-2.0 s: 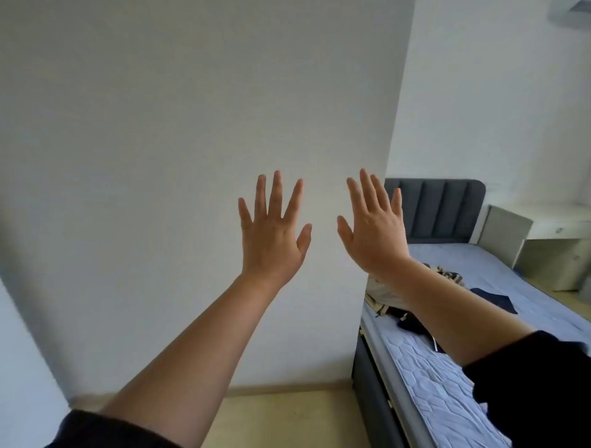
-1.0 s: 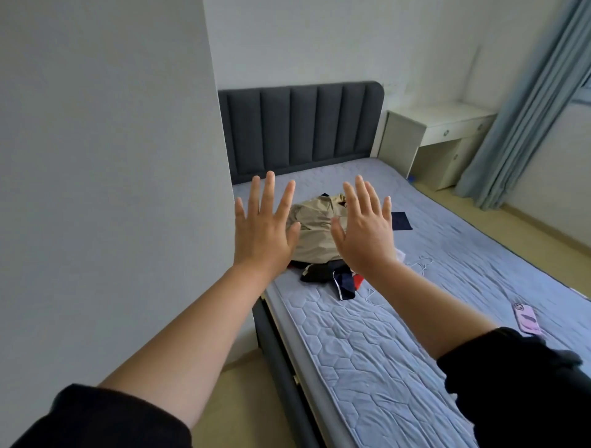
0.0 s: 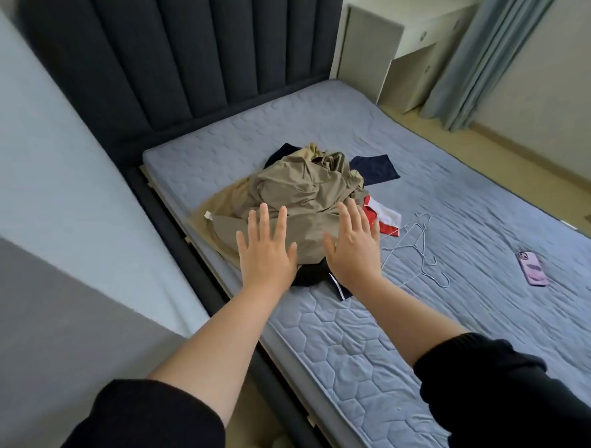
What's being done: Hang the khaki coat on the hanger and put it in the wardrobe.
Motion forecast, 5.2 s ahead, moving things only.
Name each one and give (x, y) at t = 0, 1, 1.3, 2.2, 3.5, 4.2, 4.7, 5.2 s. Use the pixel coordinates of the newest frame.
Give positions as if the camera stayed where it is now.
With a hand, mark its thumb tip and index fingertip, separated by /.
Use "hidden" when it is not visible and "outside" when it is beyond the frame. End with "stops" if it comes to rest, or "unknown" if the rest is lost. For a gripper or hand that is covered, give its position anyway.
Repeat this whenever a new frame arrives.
khaki hooded coat: (300, 196) (303, 211) (323, 227) (312, 277) (315, 314) (311, 322) (313, 317) (317, 305)
left hand: (294, 239)/(280, 203) (311, 283)/(298, 266) (325, 292)/(308, 269) (298, 320)/(307, 309) (326, 333)/(323, 319) (306, 333)/(309, 330) (324, 324)/(319, 314) (317, 310)/(315, 300)
right hand: (327, 230)/(342, 202) (320, 251)/(316, 247) (336, 267)/(339, 273) (353, 293)/(340, 294) (349, 300)/(340, 314) (325, 316)/(320, 294) (342, 312)/(332, 302) (343, 271)/(344, 260)

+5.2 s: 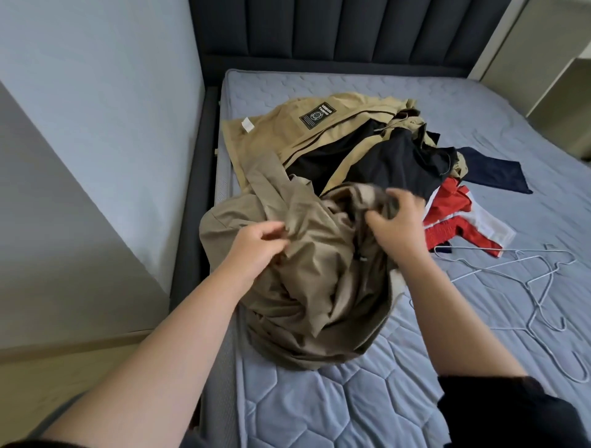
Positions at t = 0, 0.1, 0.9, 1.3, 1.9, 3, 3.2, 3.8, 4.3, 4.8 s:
khaki hooded coat: (309, 268) (305, 272) (291, 223) (254, 93) hidden hidden hidden hidden hidden hidden
left hand: (292, 240)/(296, 224) (294, 263)/(303, 244) (260, 140)/(288, 150) outside unknown
right hand: (370, 207)/(380, 193) (350, 231)/(367, 232) (315, 169)/(304, 141) outside unknown

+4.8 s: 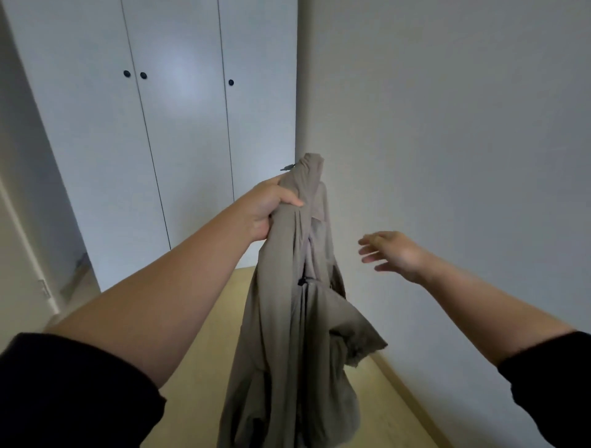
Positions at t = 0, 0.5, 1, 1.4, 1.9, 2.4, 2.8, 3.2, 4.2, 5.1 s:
khaki hooded coat: (294, 314) (308, 316) (318, 311) (323, 338) (343, 330) (336, 333) (328, 326) (338, 328) (363, 316) (306, 339)
left hand: (299, 207)/(314, 183) (321, 200)/(325, 175) (324, 201)/(327, 176) (308, 254)/(308, 232) (355, 237)/(331, 248) (336, 225)/(342, 231) (330, 212)/(331, 222) (290, 273)/(296, 250) (344, 290)/(335, 264) (332, 204)/(337, 203)
right hand: (363, 238)/(359, 247) (348, 328)/(336, 322) (345, 313)/(340, 316) (399, 237)/(384, 237) (360, 204)/(355, 207) (358, 230)/(368, 279) (350, 231)/(339, 239) (379, 199)/(365, 202) (380, 195)/(372, 184) (354, 224)/(350, 228)

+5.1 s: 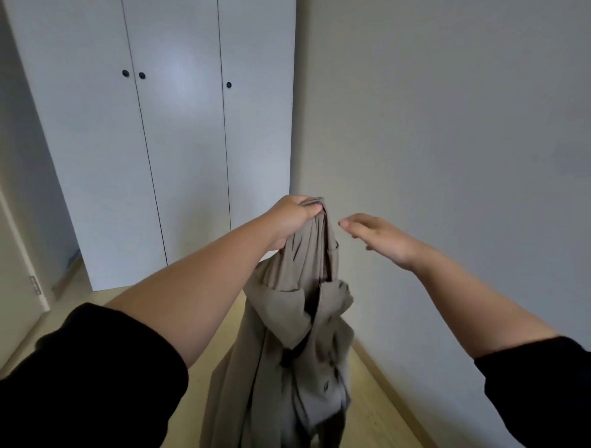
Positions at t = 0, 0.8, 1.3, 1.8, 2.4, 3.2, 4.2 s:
khaki hooded coat: (291, 333) (344, 319) (446, 313) outside hidden outside outside
left hand: (320, 205)/(324, 204) (279, 215)/(274, 215) (430, 199)/(435, 204) outside unknown
right hand: (339, 224)/(337, 229) (435, 215)/(432, 221) (537, 208)/(512, 216) outside unknown

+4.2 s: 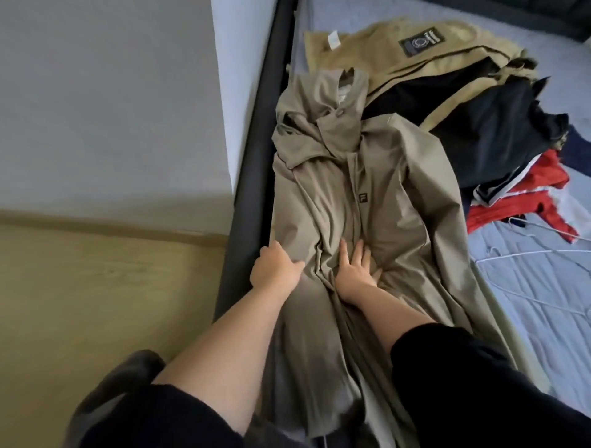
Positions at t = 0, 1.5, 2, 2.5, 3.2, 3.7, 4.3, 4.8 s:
khaki hooded coat: (356, 245) (388, 289) (402, 283) (409, 291) (409, 299) (403, 289) (405, 287) (394, 274)
left hand: (300, 258)/(275, 247) (341, 367)/(336, 370) (309, 344)/(314, 344) outside/(386, 416) (357, 390)/(351, 414) (326, 345)/(319, 377) (401, 408)/(410, 407) (349, 381)/(365, 364)
right hand: (341, 268)/(343, 238) (360, 374)/(370, 323) (430, 341)/(450, 377) (432, 417)/(419, 376) (451, 410)/(454, 408) (466, 402)/(458, 365) (441, 386)/(449, 390) (511, 388)/(508, 389)

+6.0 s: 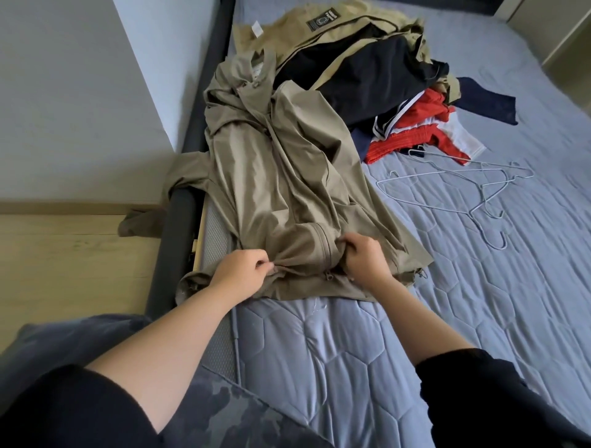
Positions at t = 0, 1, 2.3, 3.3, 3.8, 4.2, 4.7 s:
khaki hooded coat: (288, 189) (290, 220) (280, 237) (307, 251) (312, 250) (304, 257) (288, 264)
white wire hanger: (452, 196) (452, 196) (452, 196) (452, 192) (465, 169) (342, 118) (294, 190)
left hand: (271, 262)/(263, 272) (244, 246)/(243, 230) (247, 200)/(248, 179) (339, 227)/(341, 218) (324, 208)/(331, 208) (296, 195)/(298, 181) (227, 199)/(215, 179)
right hand: (351, 248)/(338, 246) (312, 240)/(313, 230) (303, 220)/(308, 222) (413, 196)/(403, 199) (421, 212)/(419, 199) (394, 185)/(395, 208) (381, 206)/(368, 202)

